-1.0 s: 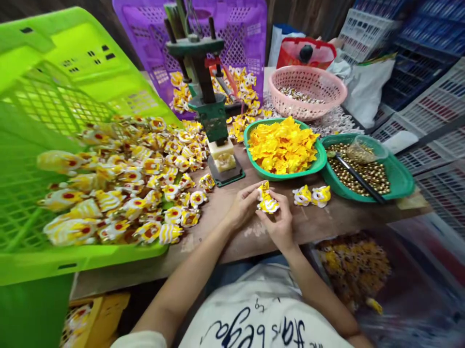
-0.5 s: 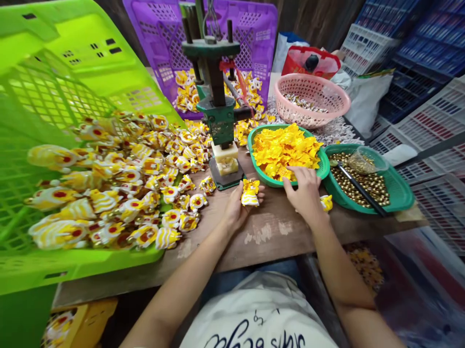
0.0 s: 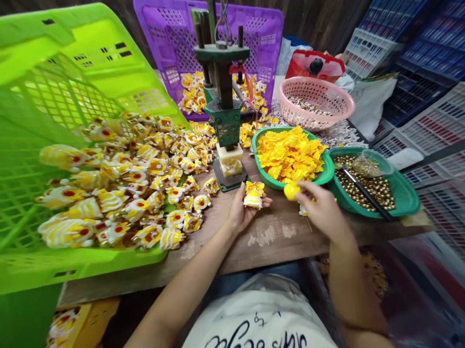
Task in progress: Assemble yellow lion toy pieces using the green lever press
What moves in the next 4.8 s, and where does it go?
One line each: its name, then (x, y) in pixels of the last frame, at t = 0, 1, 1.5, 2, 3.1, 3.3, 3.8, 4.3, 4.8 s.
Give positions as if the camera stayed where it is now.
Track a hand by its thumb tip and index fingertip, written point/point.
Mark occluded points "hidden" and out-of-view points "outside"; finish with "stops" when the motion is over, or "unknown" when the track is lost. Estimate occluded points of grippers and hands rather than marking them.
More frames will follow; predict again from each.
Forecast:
yellow and white lion toy: (254, 194) (287, 227) (283, 231) (279, 234) (274, 226) (273, 223) (273, 226) (280, 222) (267, 226)
yellow plastic head shell: (292, 190) (279, 213) stops
white and yellow lion face piece: hidden hidden hidden hidden hidden (326, 154) (312, 144) (297, 166) (257, 191)
left hand: (244, 184)/(261, 189) (293, 130)/(294, 123) unknown
right hand: (294, 195)/(288, 191) (283, 239)/(290, 219) unknown

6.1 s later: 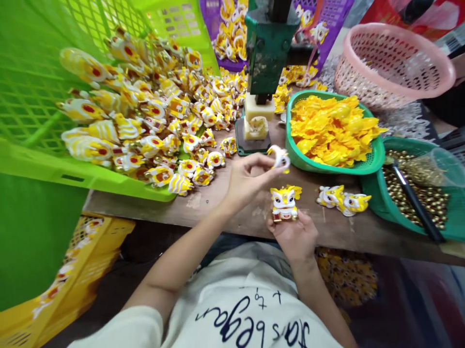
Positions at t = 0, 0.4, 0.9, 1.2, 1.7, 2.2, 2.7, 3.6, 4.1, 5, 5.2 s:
yellow and white lion toy: (284, 204) (278, 199) (268, 194) (252, 189) (249, 193) (255, 197) (266, 203) (279, 212) stops
yellow plastic head shell: (294, 191) (294, 191) (294, 191) (292, 190) (275, 195) (278, 191) (272, 194) (284, 203) (286, 204) (286, 206) (286, 208)
white and yellow lion face piece: (279, 159) (264, 175) stops
left hand: (285, 168)/(281, 171) (260, 182)/(264, 180) (261, 184)/(267, 180) (244, 178)/(260, 184) (240, 179)/(258, 189) (250, 180)/(262, 189) (264, 184)/(267, 192) (281, 196)/(281, 197) (282, 197)/(282, 198) (286, 204)/(282, 201) (298, 222)/(284, 205)
right hand: (296, 207)/(277, 202) (287, 206)/(283, 198) (259, 209)/(270, 193) (289, 199)/(288, 188) (278, 196)/(276, 194) (278, 196)/(279, 192) (275, 204)/(278, 203) (286, 210)/(283, 195) (287, 209)/(283, 196) (290, 211)/(289, 199) (292, 215)/(290, 206)

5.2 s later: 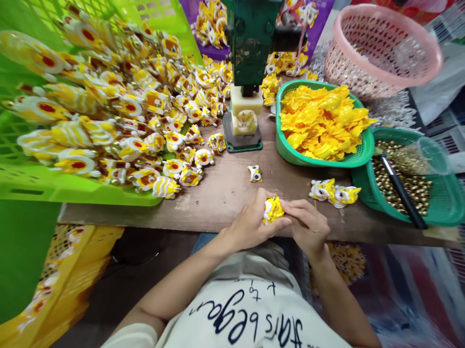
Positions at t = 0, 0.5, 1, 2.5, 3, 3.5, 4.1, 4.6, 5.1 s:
yellow and white lion toy: (272, 210) (259, 186) (270, 170) (244, 129) stops
yellow plastic head shell: (277, 208) (263, 180) hidden hidden hidden hidden hidden hidden hidden
red and black press lever: hidden hidden outside hidden hidden (285, 73) hidden hidden outside
left hand: (289, 220)/(276, 203) (264, 176)/(261, 178) (257, 179)/(262, 166) (223, 124)/(226, 109) (226, 122)/(232, 108) (226, 122)/(235, 113) unknown
right hand: (283, 213)/(280, 205) (268, 198)/(272, 175) (284, 170)/(272, 169) unknown

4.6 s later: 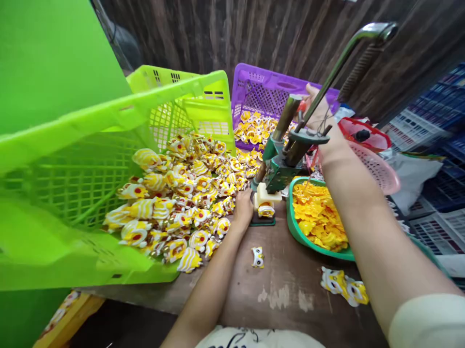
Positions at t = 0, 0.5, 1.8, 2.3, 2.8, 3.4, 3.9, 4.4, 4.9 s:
yellow and white lion toy: (266, 210) (266, 210) (303, 248) (402, 329) (365, 306) (372, 312) stops
white and yellow lion face piece: (257, 257) (257, 257) (257, 257) (257, 257) (258, 256) (278, 272) (273, 258) stops
yellow and white striped lion body: (222, 226) (222, 226) (222, 226) (222, 226) (222, 226) (222, 226) (225, 226) (243, 237) (238, 239)
left hand: (249, 197)/(256, 189) (249, 196)/(256, 189) (253, 197)/(257, 197) (239, 187)/(241, 174) (264, 254)/(266, 236) (283, 265)/(281, 252) (226, 233)/(229, 223) (244, 232)/(243, 228) (235, 236)/(244, 230)

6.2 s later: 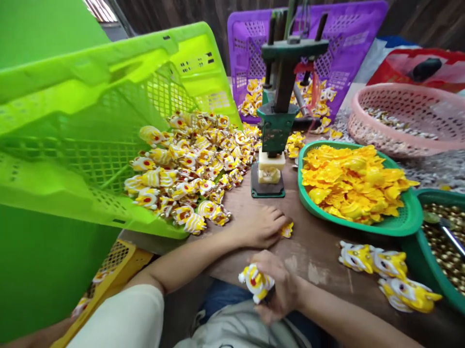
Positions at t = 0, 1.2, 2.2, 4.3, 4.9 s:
white and yellow lion face piece: (287, 229) (276, 207) (271, 213) (270, 203) (275, 207)
yellow and white striped lion body: (256, 281) (285, 227) (282, 228) (269, 216) (270, 221)
yellow plastic head shell: hidden hidden hidden (330, 203) (293, 252)
left hand: (283, 236)/(292, 224) (271, 200)/(281, 197) (271, 205)/(276, 207) (265, 189)/(276, 197) (269, 194)/(280, 203)
right hand: (255, 308)/(258, 267) (274, 236)/(286, 214) (269, 239)/(281, 213) (331, 208)/(330, 206) (303, 255)/(291, 244)

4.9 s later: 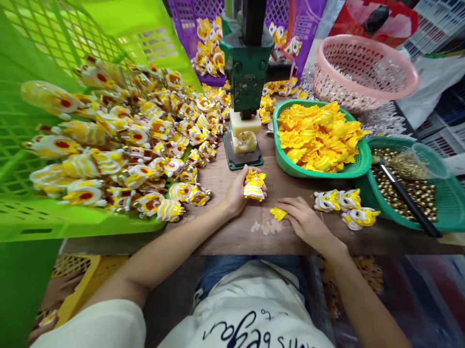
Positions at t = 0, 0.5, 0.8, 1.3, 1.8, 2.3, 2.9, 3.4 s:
yellow and white striped lion body: (254, 191) (262, 199) (261, 201) stops
yellow plastic head shell: (278, 214) (264, 185) (269, 186) (266, 190) stops
left hand: (248, 164)/(261, 171) (258, 172)/(261, 182) (261, 174)/(263, 183) (260, 178)/(264, 187) (259, 177)/(264, 185) (257, 179)/(264, 186) (260, 178)/(262, 184) (260, 182)/(263, 184)
right hand: (287, 214)/(275, 207) (272, 191)/(266, 181) (275, 192)/(274, 182) (273, 195)/(270, 194) (272, 196)/(271, 196) (274, 200)/(272, 197) (272, 199)/(270, 201) (273, 198)/(268, 200)

